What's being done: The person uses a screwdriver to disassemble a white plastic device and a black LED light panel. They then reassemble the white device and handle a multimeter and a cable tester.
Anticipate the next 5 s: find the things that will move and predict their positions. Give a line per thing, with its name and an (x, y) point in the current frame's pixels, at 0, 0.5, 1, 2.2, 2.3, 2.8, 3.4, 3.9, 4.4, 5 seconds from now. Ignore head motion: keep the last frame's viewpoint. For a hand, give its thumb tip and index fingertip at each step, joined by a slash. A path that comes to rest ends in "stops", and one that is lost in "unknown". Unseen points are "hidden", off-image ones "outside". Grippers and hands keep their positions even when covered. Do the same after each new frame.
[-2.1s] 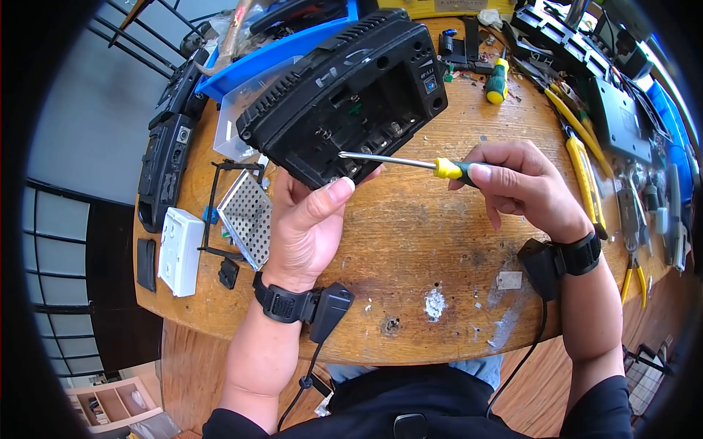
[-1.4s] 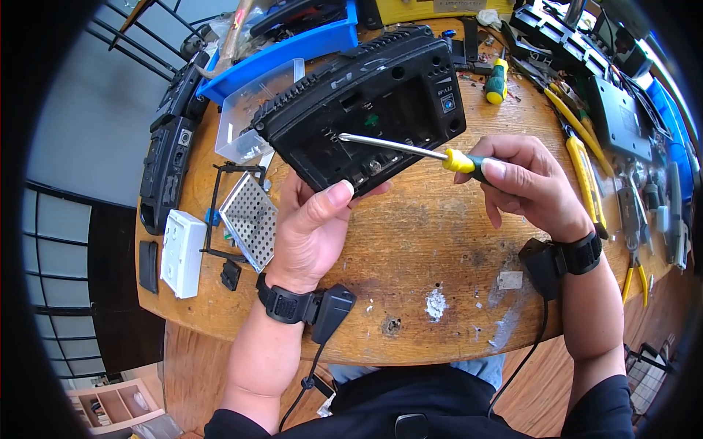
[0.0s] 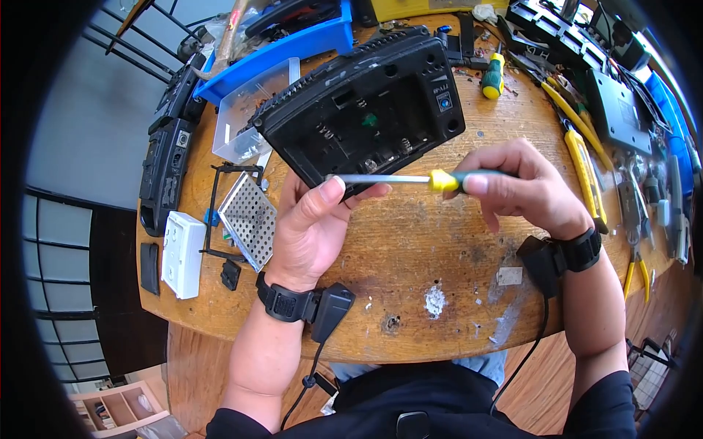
black LED light panel housing: (359, 112) (346, 107) (348, 108) (352, 109) (351, 109) (351, 109) (350, 109) stops
long yellow and green screwdriver: (429, 180) (455, 124) (453, 128) (436, 175) (432, 179) (430, 181) (429, 181) (430, 179) (428, 180) (427, 168)
left hand: (332, 188)/(346, 141) (313, 177)/(338, 140) (315, 179)/(339, 138) (301, 180)/(337, 134) (297, 179)/(335, 134) (289, 181)/(331, 132) (298, 181)/(327, 129) (300, 179)/(323, 128) (304, 179)/(320, 128) (322, 183)/(327, 129)
right hand: (471, 173)/(454, 190) (499, 134)/(470, 157) (494, 136)/(467, 160) (478, 165)/(460, 184) (473, 180)/(459, 196) (468, 182)/(457, 196) (465, 183)/(456, 197) (466, 180)/(455, 194) (463, 182)/(455, 195) (463, 172)/(457, 194)

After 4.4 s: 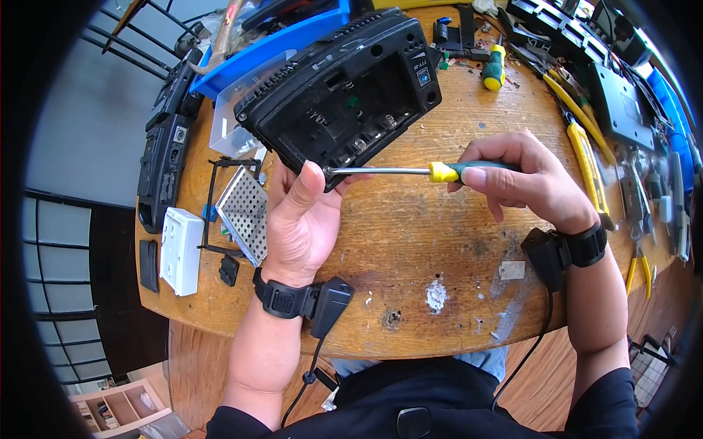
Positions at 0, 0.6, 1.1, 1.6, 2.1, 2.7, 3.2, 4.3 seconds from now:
black LED light panel housing: (339, 97) (343, 96) (350, 102) (363, 111) stops
long yellow and green screwdriver: (429, 171) (428, 159) (437, 149) (439, 149) (441, 145) (440, 148) stops
left hand: (300, 171)/(318, 119) (320, 175)/(325, 120) (273, 164)/(326, 125) (298, 176)/(345, 129) (302, 173)/(346, 129) (306, 177)/(344, 130) (314, 176)/(344, 128) (314, 167)/(335, 121)
right hand: (466, 174)/(457, 188) (465, 163)/(459, 186) (479, 155)/(464, 177) (480, 156)/(464, 177) (488, 149)/(468, 172) (484, 153)/(466, 175) (481, 153)/(464, 179) (475, 152)/(460, 177)

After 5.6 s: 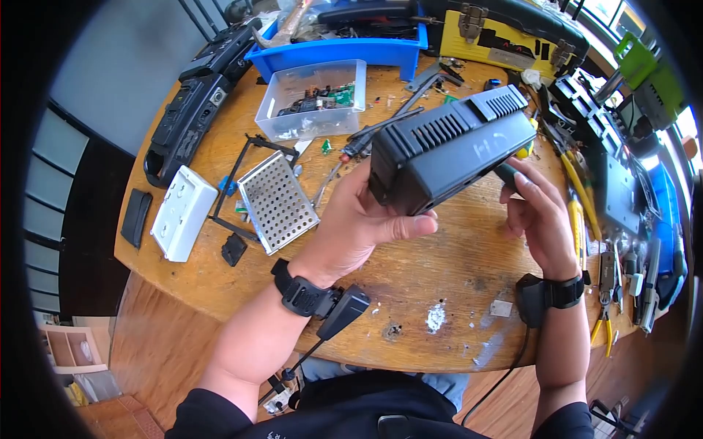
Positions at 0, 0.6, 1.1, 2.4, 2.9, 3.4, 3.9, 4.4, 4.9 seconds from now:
black LED light panel housing: (450, 150) (479, 210) (475, 211) (501, 242) (496, 232) (503, 212) (504, 209) (503, 197) (479, 193)
long yellow and green screwdriver: (503, 172) (454, 147) stops
silver perforated reflector plate: (277, 202) (277, 202) (277, 202) (275, 182) (398, 207) (491, 213) (492, 206) (483, 184) (471, 181)
left hand: (429, 228)/(421, 155) (437, 254)/(477, 211) (438, 260)/(476, 219) (268, 233)/(265, 229) (338, 275)/(356, 283) (441, 272)/(474, 265) (452, 258)/(473, 253) (472, 238)/(449, 146) (436, 205)/(421, 137)
right hand: (524, 176)/(504, 162) (521, 180)/(503, 177) (542, 167)/(501, 161) (547, 176)/(521, 179) (551, 173)/(522, 184) (561, 164)/(528, 168) (571, 163)/(530, 150) (566, 167)/(526, 140) (570, 167)/(523, 143)

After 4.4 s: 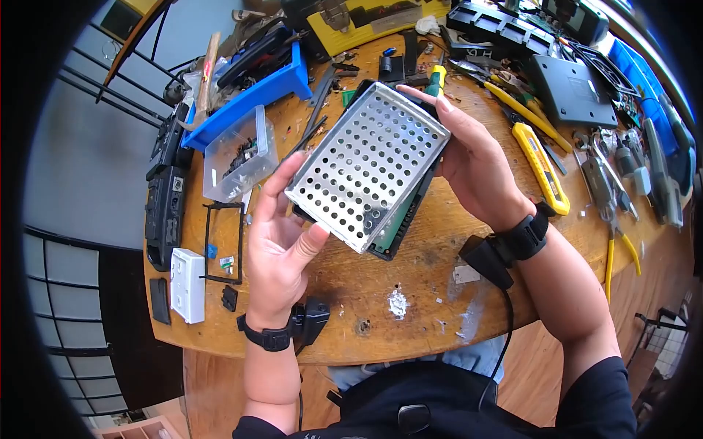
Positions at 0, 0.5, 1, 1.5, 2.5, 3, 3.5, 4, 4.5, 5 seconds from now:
black LED light panel housing: (373, 173) (349, 181) (338, 175) (331, 180) (317, 190) (317, 192) (324, 193) (342, 207) (343, 209) (344, 212)
silver perforated reflector plate: (369, 166) (356, 169) (349, 166) (350, 168) (343, 184) (346, 186) (346, 185) (360, 201) stops
left hand: (330, 232)/(300, 159) (296, 217)/(284, 161) (274, 204)/(275, 157) (266, 211)/(265, 161) (264, 245)/(265, 182) (265, 251)/(266, 179) (281, 234)/(271, 178) (289, 233)/(275, 167) (292, 235)/(279, 168) (285, 228)/(277, 161)
right hand: (444, 100)/(399, 98) (438, 99)/(394, 103) (401, 140)/(392, 102) (391, 157)/(391, 88) (387, 195)/(386, 85) (394, 201)/(388, 89) (397, 197)/(386, 99) (410, 147)/(391, 118) (404, 149)/(386, 128) (402, 153)/(380, 123)

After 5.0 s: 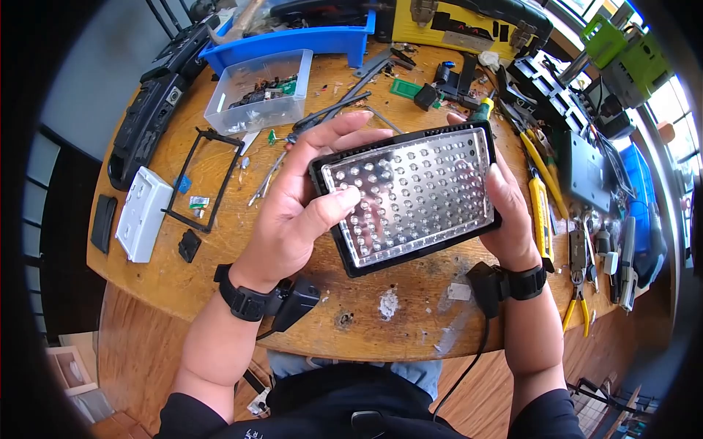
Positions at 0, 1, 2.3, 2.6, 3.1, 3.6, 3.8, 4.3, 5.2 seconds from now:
black LED light panel housing: (408, 198) (448, 156) (447, 172) (439, 159) (406, 183) (410, 175) (411, 173) (410, 174) (414, 168)
silver perforated reflector plate: (410, 196) (449, 152) (447, 169) (436, 158) (403, 183) (410, 172) (411, 171) (410, 174) (413, 167)
black rectangular bezel frame: (204, 179) (204, 179) (386, 156) (414, 158) (401, 166) (410, 173) (418, 171) (414, 170) (412, 159)
left hand: (353, 190)/(362, 112) (207, 240)/(199, 215) (283, 78)/(311, 70) (324, 95)/(342, 100) (324, 115)/(328, 113) (334, 126)/(340, 124) (338, 129)/(347, 130) (346, 133)/(348, 130) (366, 135)/(377, 126)
right hand: (484, 167)/(454, 128) (535, 144)/(486, 134) (530, 151)/(479, 128) (521, 148)/(473, 124) (504, 154)/(452, 132) (501, 144)/(445, 148) (502, 142)/(445, 146) (501, 144)/(441, 155) (514, 144)/(442, 141)

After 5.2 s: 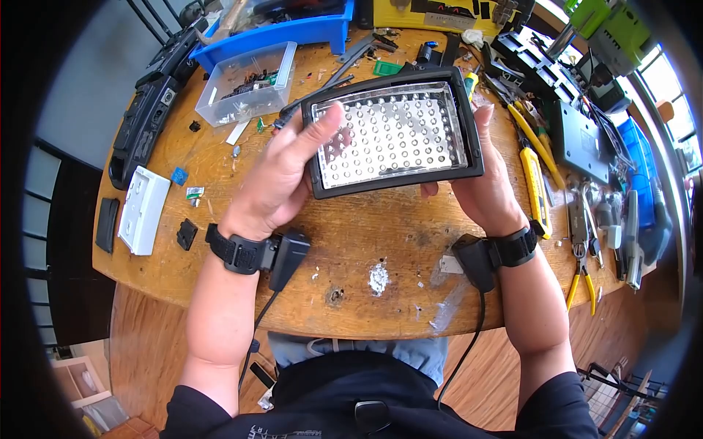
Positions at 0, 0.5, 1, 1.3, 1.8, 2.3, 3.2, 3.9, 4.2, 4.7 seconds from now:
black LED light panel housing: (390, 136) (382, 135) (373, 133) (378, 138) (388, 150) (393, 155) (394, 145) (399, 150) (395, 142) (362, 121)
silver perforated reflector plate: (389, 135) (381, 130) (372, 131) (376, 139) (390, 150) (396, 154) (394, 171) (415, 182) (400, 167) (348, 111)
black rectangular bezel frame: (392, 132) (385, 126) (375, 127) (379, 137) (389, 149) (394, 154) (396, 169) (403, 178) (397, 164) (353, 113)
left hand: (335, 105)/(352, 100) (329, 103)/(357, 109) (322, 106)/(346, 104) (328, 112)/(341, 104) (351, 120)/(354, 112) (335, 113)/(361, 108) (347, 146)/(362, 113) (378, 206)/(376, 134) (372, 166)/(367, 113) (292, 94)/(339, 98)
right hand: (491, 105)/(419, 110) (477, 106)/(414, 117) (457, 113)/(421, 103) (467, 107)/(430, 99) (473, 100)/(422, 99) (470, 101)/(421, 103) (477, 145)/(439, 100) (469, 191)/(450, 94) (492, 159)/(434, 92) (509, 156)/(419, 99)

